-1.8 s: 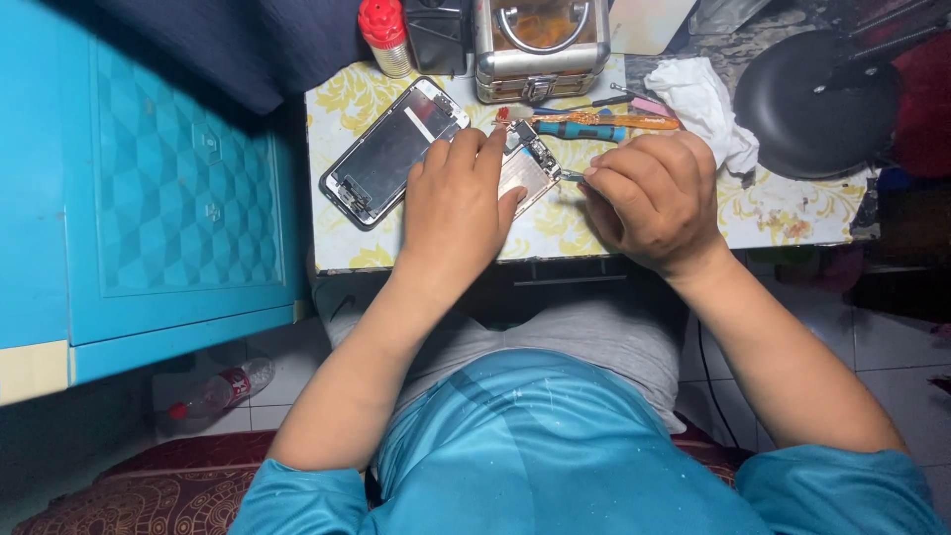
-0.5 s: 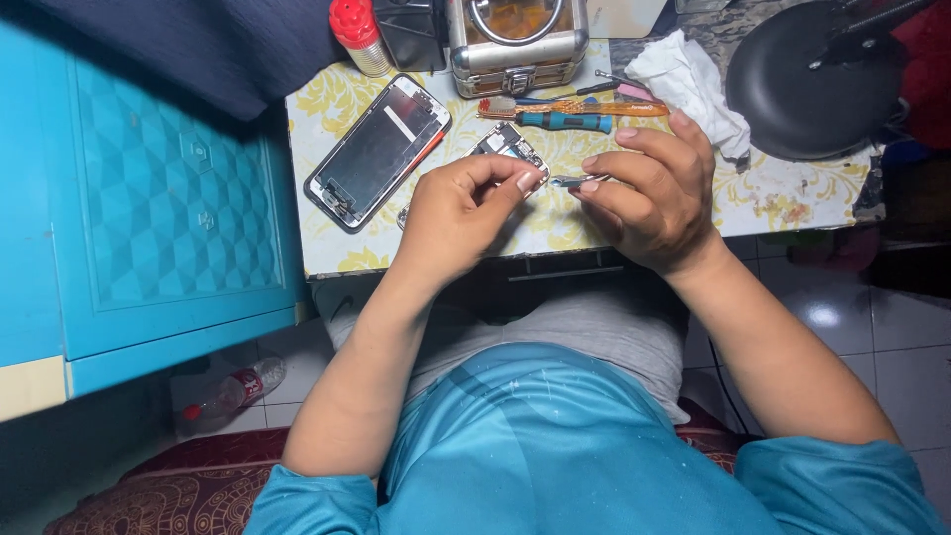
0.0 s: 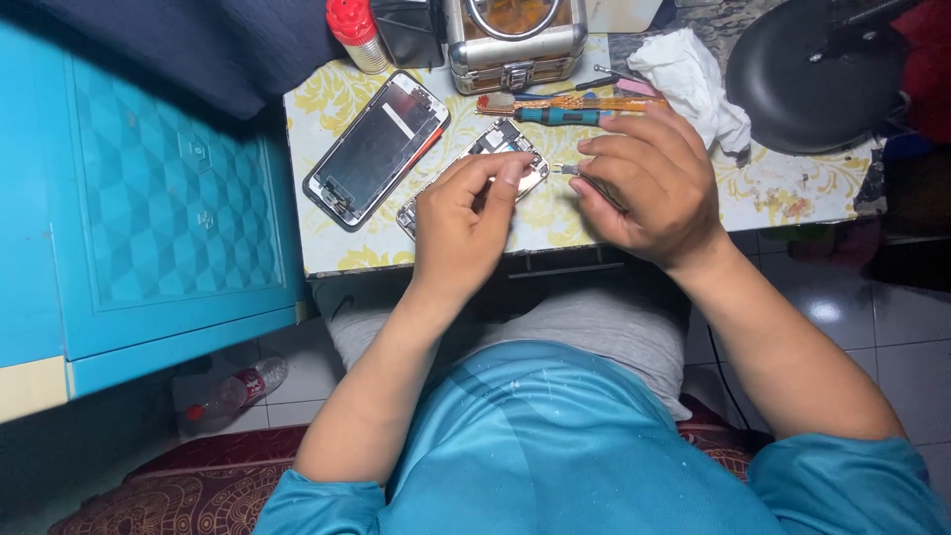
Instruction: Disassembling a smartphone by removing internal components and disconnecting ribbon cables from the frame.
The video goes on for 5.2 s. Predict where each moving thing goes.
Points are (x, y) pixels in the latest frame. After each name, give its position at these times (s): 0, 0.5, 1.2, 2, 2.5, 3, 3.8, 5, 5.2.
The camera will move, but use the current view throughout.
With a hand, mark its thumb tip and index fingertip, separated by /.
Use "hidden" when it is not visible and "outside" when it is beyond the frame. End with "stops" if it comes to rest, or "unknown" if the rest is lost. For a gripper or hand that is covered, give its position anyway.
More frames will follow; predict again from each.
opened silver smartphone frame: (475, 172) (478, 178) (451, 180) (463, 190) (463, 190) (452, 193) (494, 204) (487, 205) (483, 205)
metal nippers: (582, 175) (598, 182) (623, 175) (619, 180) (594, 156) (600, 151) (612, 141) stops
orange toothbrush: (574, 104) (574, 104) (574, 104) (574, 104) (574, 104) (574, 104) (566, 96) (573, 204) (567, 221)
left hand: (517, 172)/(531, 163) (501, 199)/(499, 166) (556, 214)/(554, 175) (345, 141)/(354, 138) (335, 175)/(282, 145) (381, 201)/(316, 141) (502, 243)/(473, 205) (479, 250)/(443, 184) (460, 256)/(383, 176)
right hand: (573, 184)/(587, 173) (592, 182)/(600, 177) (609, 169)/(613, 161) (611, 180)/(607, 158) (594, 159)/(595, 149) (533, 180)/(526, 171) (629, 100)/(624, 93) (622, 246)/(601, 220) (612, 272)/(593, 248)

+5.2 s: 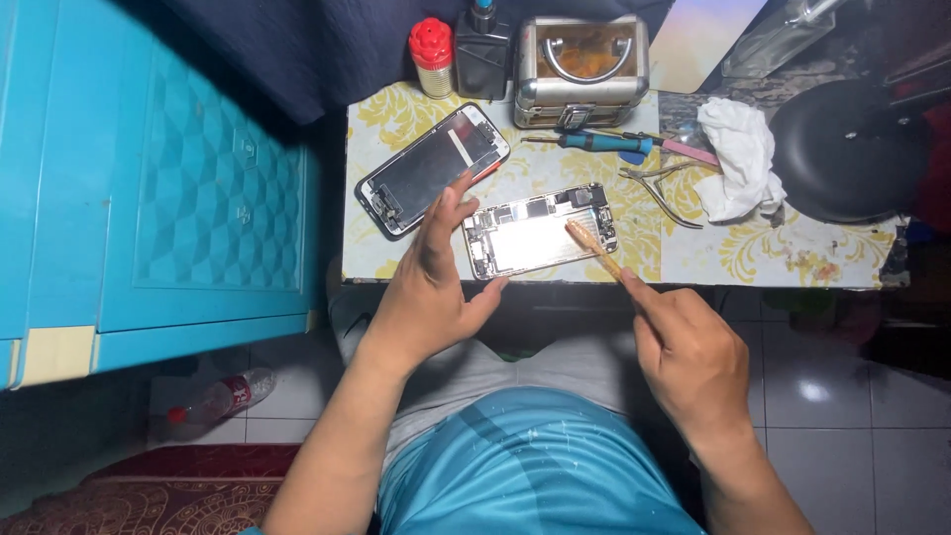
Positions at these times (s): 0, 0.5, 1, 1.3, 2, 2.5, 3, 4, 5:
orange toothbrush: (606, 260) (523, 279) (511, 254) (547, 243) (652, 183) (669, 201) stops
left hand: (501, 280)/(454, 191) (502, 278)/(436, 200) (502, 277)/(443, 193) (504, 280)/(452, 194) (505, 280)/(452, 192) (504, 280)/(454, 196) (505, 280)/(461, 194) (492, 251)/(484, 201) (433, 204)/(423, 188)
right hand: (646, 314)/(629, 289) (568, 319)/(565, 298) (555, 299)/(550, 277) (587, 290)/(581, 271) (684, 216)/(684, 205) (528, 214)/(534, 199) (531, 206)/(544, 203) (536, 278)/(537, 186) (556, 272)/(564, 186)

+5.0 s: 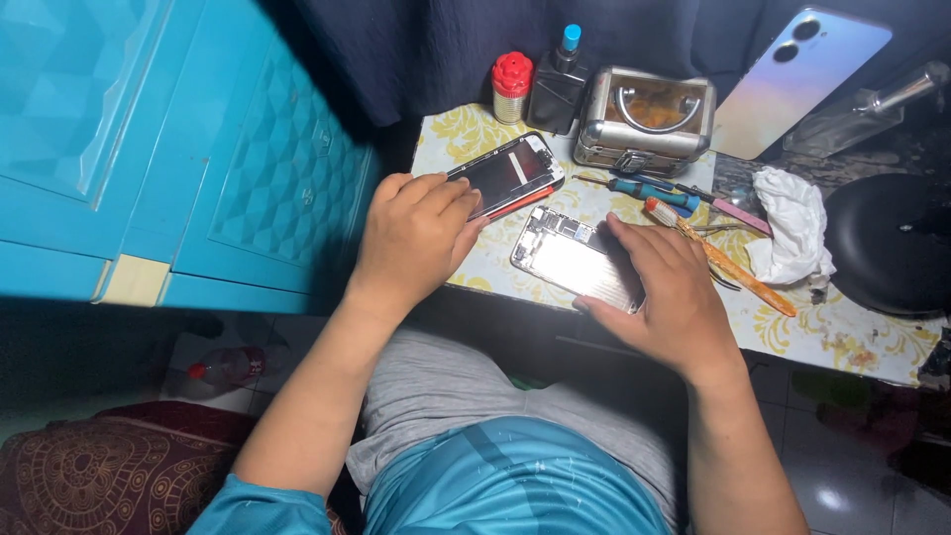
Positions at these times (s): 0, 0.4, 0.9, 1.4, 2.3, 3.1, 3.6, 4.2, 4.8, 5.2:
phone display assembly: (498, 175) (489, 161) (498, 149) (504, 141) (623, 209) (802, 103) (792, 102) (787, 109) stops
red and white phone battery: (517, 202) (517, 202) (517, 202) (517, 202) (517, 202) (517, 202) (501, 190) (489, 180) (506, 179) (628, 188)
black phone case: hidden (542, 165) (542, 165) (542, 165) (542, 165) (491, 180) (501, 175) (496, 178) (492, 166) (506, 175)
left hand: (485, 215)/(478, 198) (477, 185)/(472, 180) (461, 165)/(462, 159) (463, 152)/(465, 153) (652, 271)/(690, 255) (487, 231)/(461, 186) (494, 223)/(472, 188) (491, 202)/(460, 172) (522, 205)/(499, 163) (512, 228)/(517, 193)
right hand: (587, 302)/(611, 221) (587, 301)/(611, 219) (587, 301)/(612, 218) (586, 301)/(612, 221) (664, 292)/(684, 240) (733, 131)/(797, 129) (727, 124)/(790, 127) (755, 127)/(819, 122) (549, 186)/(552, 180) (648, 212)/(655, 207)

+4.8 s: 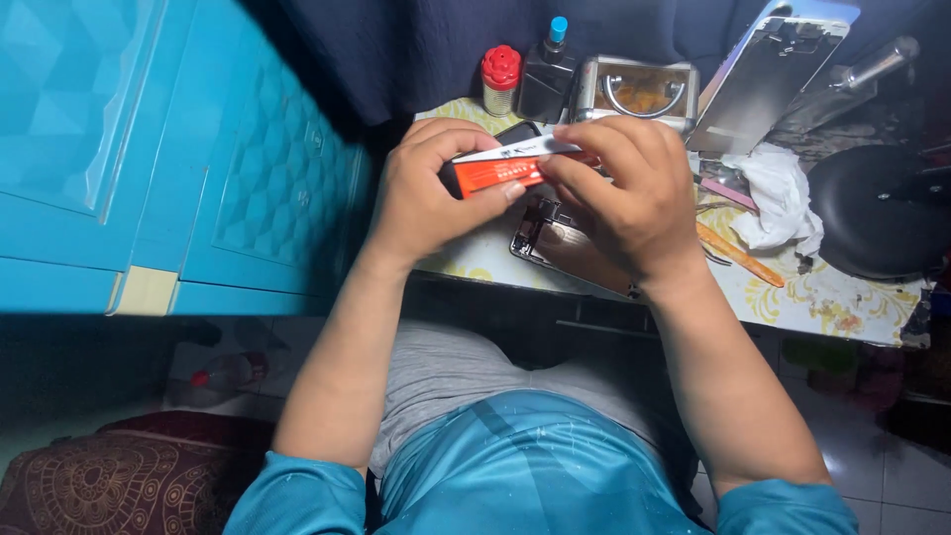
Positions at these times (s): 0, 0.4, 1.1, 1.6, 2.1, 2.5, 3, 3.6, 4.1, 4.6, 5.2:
orange toothbrush: (716, 242) (716, 242) (716, 242) (716, 242) (716, 242) (716, 242) (716, 242) (716, 242) (716, 242) (716, 242) (710, 219)
red and white phone battery: (508, 165) (620, 171) (640, 170) (625, 187) (601, 219) (588, 202) (585, 204) (587, 126) (471, 155) (439, 140) (450, 129)
black phone case: (487, 155) (500, 164) (493, 174) stops
left hand: (519, 191)/(494, 151) (509, 214)/(512, 180) (480, 204)/(464, 157) (463, 219)/(420, 137) (557, 248)/(564, 214) (570, 217)/(564, 191) (539, 194)/(523, 141) (501, 238)/(493, 210) (470, 185)/(471, 145) (441, 165)/(440, 136) (443, 146)/(438, 124)
right hand: (545, 170)/(547, 164) (639, 191)/(646, 186) (651, 190)/(667, 180) (645, 198)/(654, 196) (615, 217)/(626, 228) (605, 221)/(647, 180) (636, 209)/(636, 202) (659, 129)/(645, 137) (526, 139)/(524, 147) (569, 153)/(562, 132) (699, 223)/(698, 218)

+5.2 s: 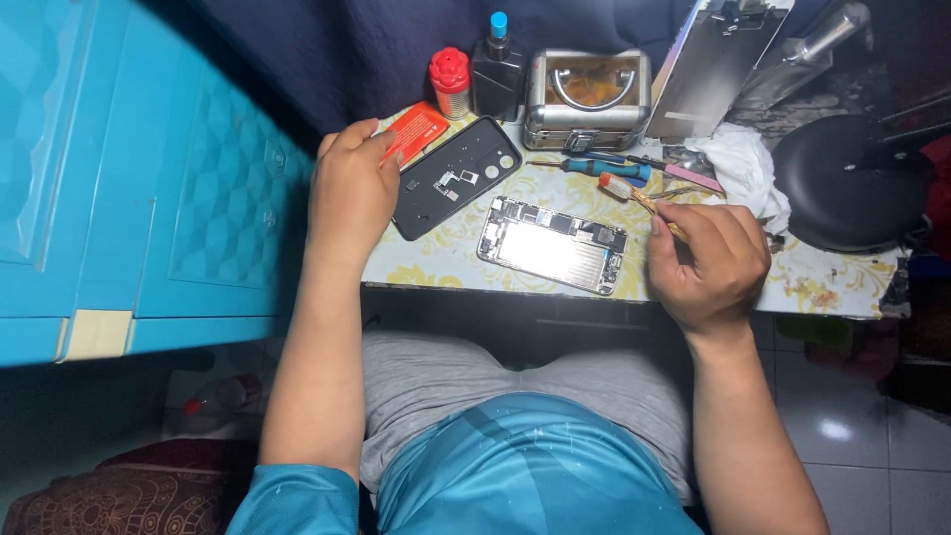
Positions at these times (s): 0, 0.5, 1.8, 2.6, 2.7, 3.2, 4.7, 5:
orange toothbrush: (660, 213) (647, 202) (680, 212) stops
left hand: (399, 157)/(393, 134) (530, 261)/(512, 214) (528, 267)/(500, 210) (545, 281)/(517, 232) (558, 282)/(535, 232) (572, 277)/(556, 224) (565, 282)/(555, 225) (563, 283)/(555, 226)
right hand: (658, 214)/(658, 209) (653, 213)/(651, 207) (682, 178)/(676, 170) (667, 234)/(639, 229) (663, 239)/(635, 228) (608, 243)/(599, 224) (617, 168)/(613, 158) (630, 163)/(636, 158)

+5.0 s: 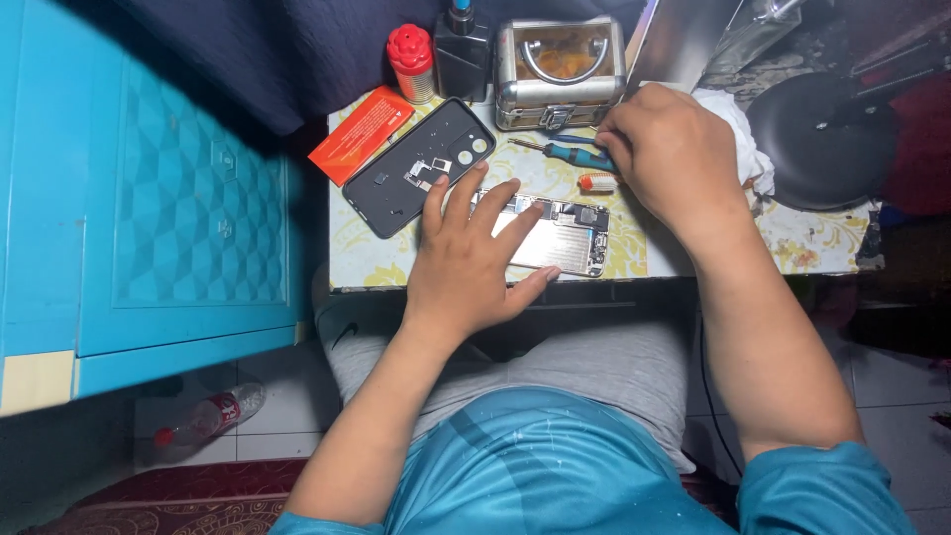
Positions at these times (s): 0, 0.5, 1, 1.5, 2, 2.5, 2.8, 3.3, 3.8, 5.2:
opened silver smartphone frame: (541, 235) (542, 234) (546, 234) (544, 241) (542, 241) (538, 243) (535, 245) (529, 245) (532, 247) (568, 209)
blue plastic pry tool: (580, 140) (579, 139) (598, 195) (590, 203) (592, 201) (583, 217) (576, 217) (548, 222) (546, 218) (587, 206)
left hand: (554, 268)/(540, 209) (553, 268)/(542, 214) (550, 271)/(539, 216) (555, 268)/(535, 216) (555, 269)/(534, 217) (552, 272)/(534, 220) (551, 272)/(533, 222) (549, 271)/(532, 225) (532, 278)/(533, 221) (559, 222)/(568, 190)
right hand: (608, 135)/(613, 130) (603, 133)/(612, 132) (612, 204)/(609, 192) (601, 198)/(596, 195) (607, 197)/(606, 202) (588, 212)/(588, 212) (577, 216)/(580, 217) (547, 238)/(549, 238) (541, 242)/(550, 254) (573, 207)/(577, 198)

